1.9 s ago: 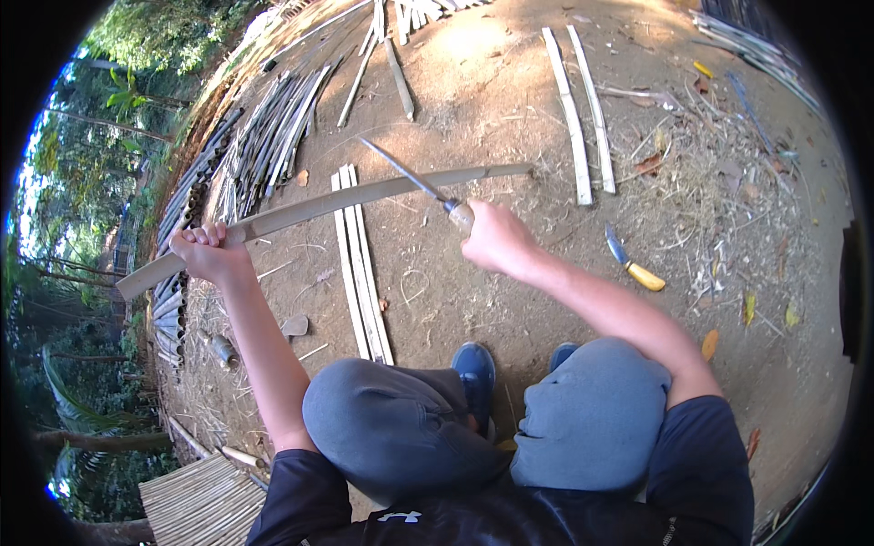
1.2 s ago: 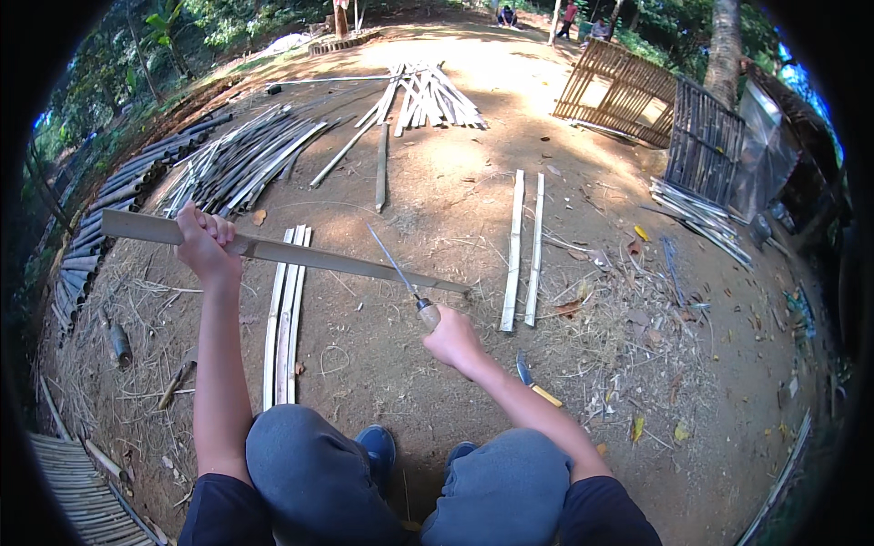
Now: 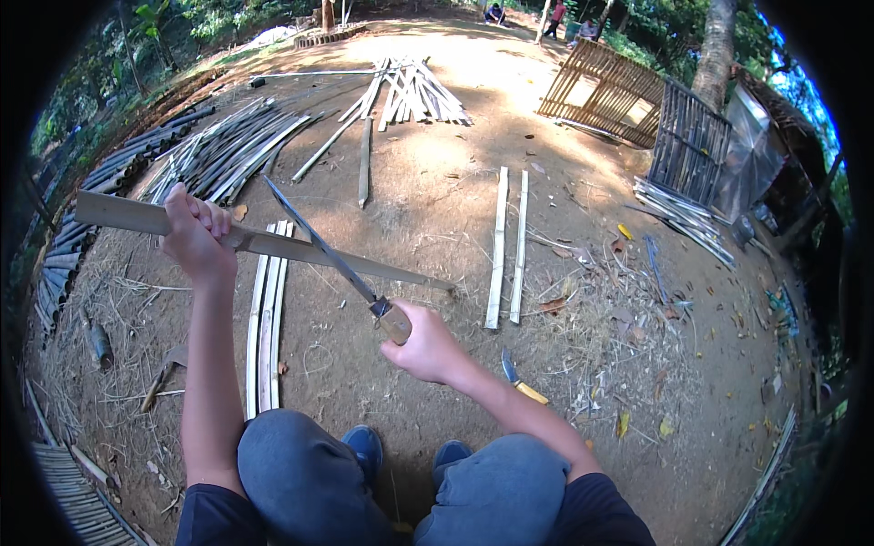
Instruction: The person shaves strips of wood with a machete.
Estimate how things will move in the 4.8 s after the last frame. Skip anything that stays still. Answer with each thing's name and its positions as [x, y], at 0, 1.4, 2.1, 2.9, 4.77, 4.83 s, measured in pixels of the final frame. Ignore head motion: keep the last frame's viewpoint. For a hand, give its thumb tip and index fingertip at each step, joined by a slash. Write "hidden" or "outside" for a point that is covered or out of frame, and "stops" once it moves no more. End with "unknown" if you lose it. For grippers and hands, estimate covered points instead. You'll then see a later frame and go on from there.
machete with wooden handle: [355, 280] [346, 267] [351, 257] [333, 264] [360, 270] [362, 269]
left hand: [178, 184]/[191, 211] [203, 174]/[222, 204] [215, 167]/[233, 196] [213, 175]/[231, 206] [194, 182]/[213, 202] [195, 183]/[211, 204]
right hand: [386, 343]/[393, 321] [376, 345]/[388, 335] [380, 341]/[389, 328] [360, 343]/[372, 330] [393, 328]/[403, 321] [395, 325]/[403, 318]

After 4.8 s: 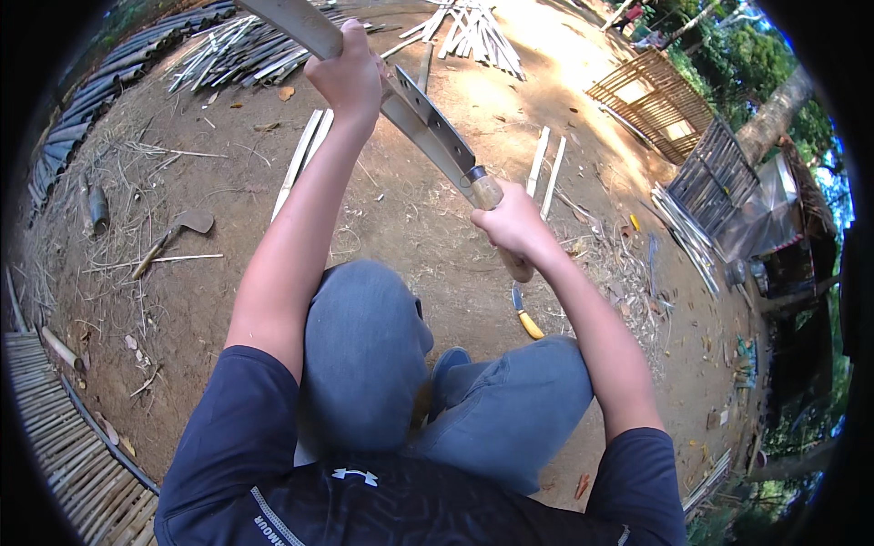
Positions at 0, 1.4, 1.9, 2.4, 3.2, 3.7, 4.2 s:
long flat bamboo strip: [392, 105] [380, 116] [374, 121] [372, 127] [375, 122] stops
machete with wooden handle: [462, 156] [470, 199] [459, 182] [455, 187] [465, 194] [470, 199] [487, 207]
left hand: [349, 25]/[358, 48] [301, 21]/[302, 47] [287, 26]/[287, 46] [277, 40]/[281, 59] [285, 32]/[285, 48] stops
right hand: [477, 211]/[484, 207] [470, 235]/[471, 230] [469, 221]/[467, 216] [469, 228]/[468, 221] [473, 238]/[473, 230] [478, 242]/[478, 239] [486, 240]/[487, 235]

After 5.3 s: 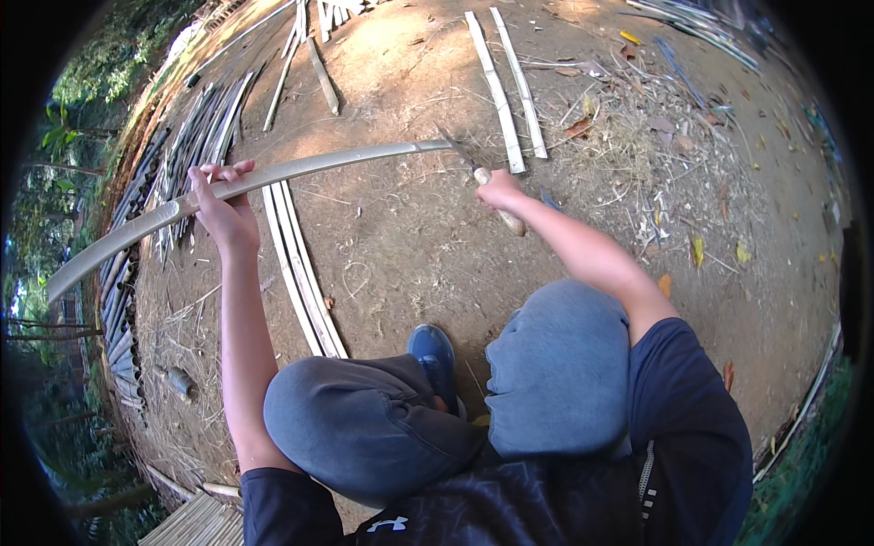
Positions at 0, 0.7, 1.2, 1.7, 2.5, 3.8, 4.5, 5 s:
long flat bamboo strip: [257, 177] [266, 230] [271, 228] [235, 237] [205, 258] [247, 239] [172, 266] [171, 271]
machete with wooden handle: [467, 160] [461, 197] [465, 196] [501, 192] [521, 136] [435, 176] [432, 204] [435, 205]
left hand: [188, 171]/[209, 166] [167, 246]/[181, 261] [166, 248]/[180, 261] [143, 280]/[158, 283] [146, 301]/[160, 301] [142, 288]/[181, 262] [167, 266]/[189, 247] [163, 279]/[195, 246]
right hand: [486, 193]/[488, 190] [491, 227]/[489, 220] [493, 227]/[491, 218] [515, 231]/[518, 225] [546, 168]/[546, 162] [459, 216]/[464, 212] [455, 243]/[459, 238] [457, 244]/[460, 238]

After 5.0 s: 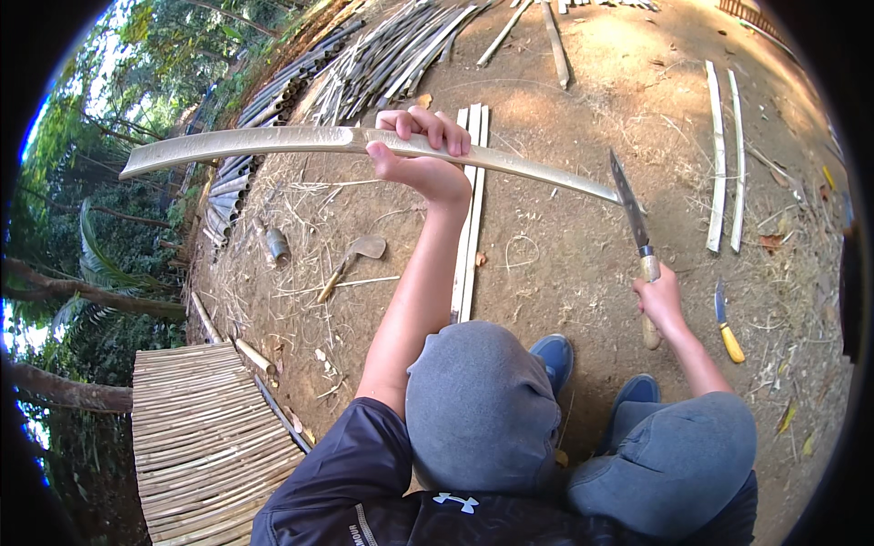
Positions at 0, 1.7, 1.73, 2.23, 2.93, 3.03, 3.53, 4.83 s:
long flat bamboo strip: [369, 141] [473, 158] [475, 158] [470, 161] [476, 162] [459, 162] [466, 164] [488, 160]
machete with wooden handle: [640, 235] [634, 228] [639, 228] [640, 230] [659, 250] [655, 251] [664, 263] [647, 223]
left hand: [355, 143]/[411, 131] [307, 115]/[371, 133] [310, 114]/[372, 133] [346, 118]/[357, 139] [352, 122]/[364, 146] [343, 125]/[354, 149] [348, 130]/[357, 150] [366, 129]/[367, 144]
right hand: [639, 283]/[645, 280] [631, 280]/[638, 270] [635, 278]/[642, 268] [643, 279]/[648, 269] [656, 291]/[660, 282] [657, 291]/[662, 283] [663, 305]/[670, 297] [649, 273]/[654, 266]

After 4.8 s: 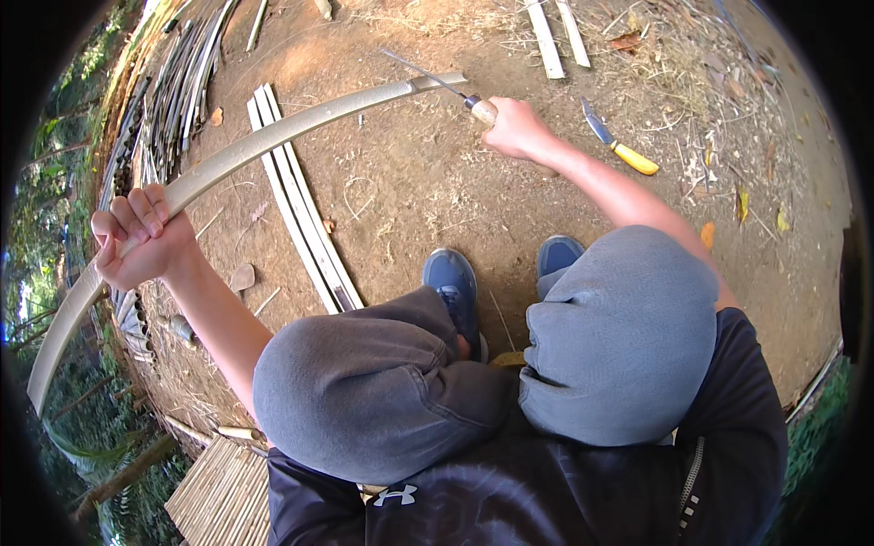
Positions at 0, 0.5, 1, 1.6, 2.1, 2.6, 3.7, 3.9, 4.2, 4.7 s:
long flat bamboo strip: [221, 164] [222, 164] [222, 163] [221, 169] [222, 169] [202, 153] [225, 156] [225, 152] stops
machete with wooden handle: [453, 90] [453, 93] [479, 95] [464, 103] [494, 104] [439, 104] [393, 102] [434, 84] [445, 85] [465, 95]
left hand: [105, 244]/[119, 249] [102, 250]/[113, 254] [107, 241]/[117, 247] [110, 242]/[122, 250] [101, 245]/[122, 255] [75, 250]/[111, 207] [94, 238]/[120, 242] stops
right hand: [487, 138]/[488, 127] [496, 133]/[494, 124] [509, 133]/[504, 123] [511, 141]/[507, 129] [514, 144]/[515, 134] [479, 154]/[480, 142] [454, 139]/[455, 131] [469, 133]/[472, 121] [476, 129]/[473, 119] [494, 132]/[491, 124]

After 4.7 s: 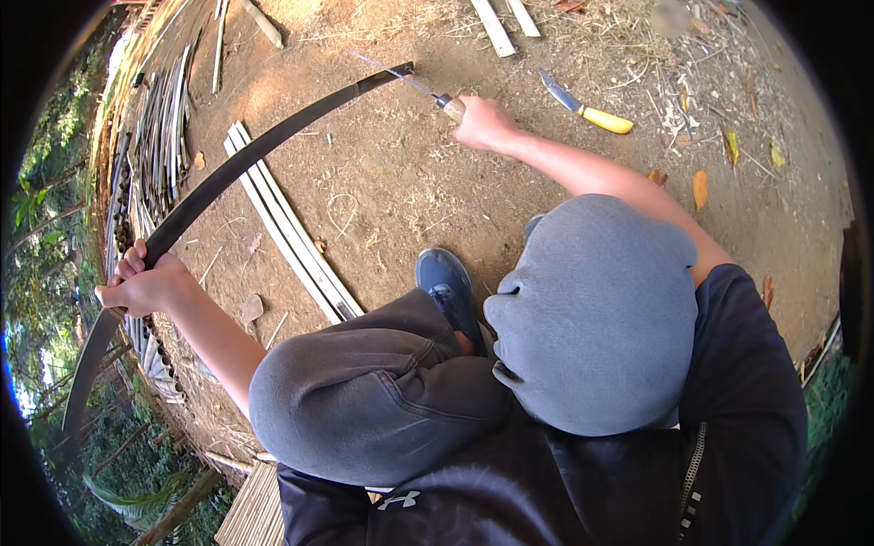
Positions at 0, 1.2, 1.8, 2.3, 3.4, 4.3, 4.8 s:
long flat bamboo strip: [209, 190] [186, 214] [195, 216] [194, 217] [212, 195] [207, 201] [215, 192]
machete with wooden handle: [427, 93] [383, 97] [273, 163] [308, 129] [368, 102] [363, 99] [389, 88]
right hand: [463, 124]/[459, 116] [429, 134]/[428, 121] [360, 178]/[349, 158] [381, 163]/[374, 145] [427, 138]/[423, 130] [420, 135]/[417, 128] [437, 123]/[434, 113]

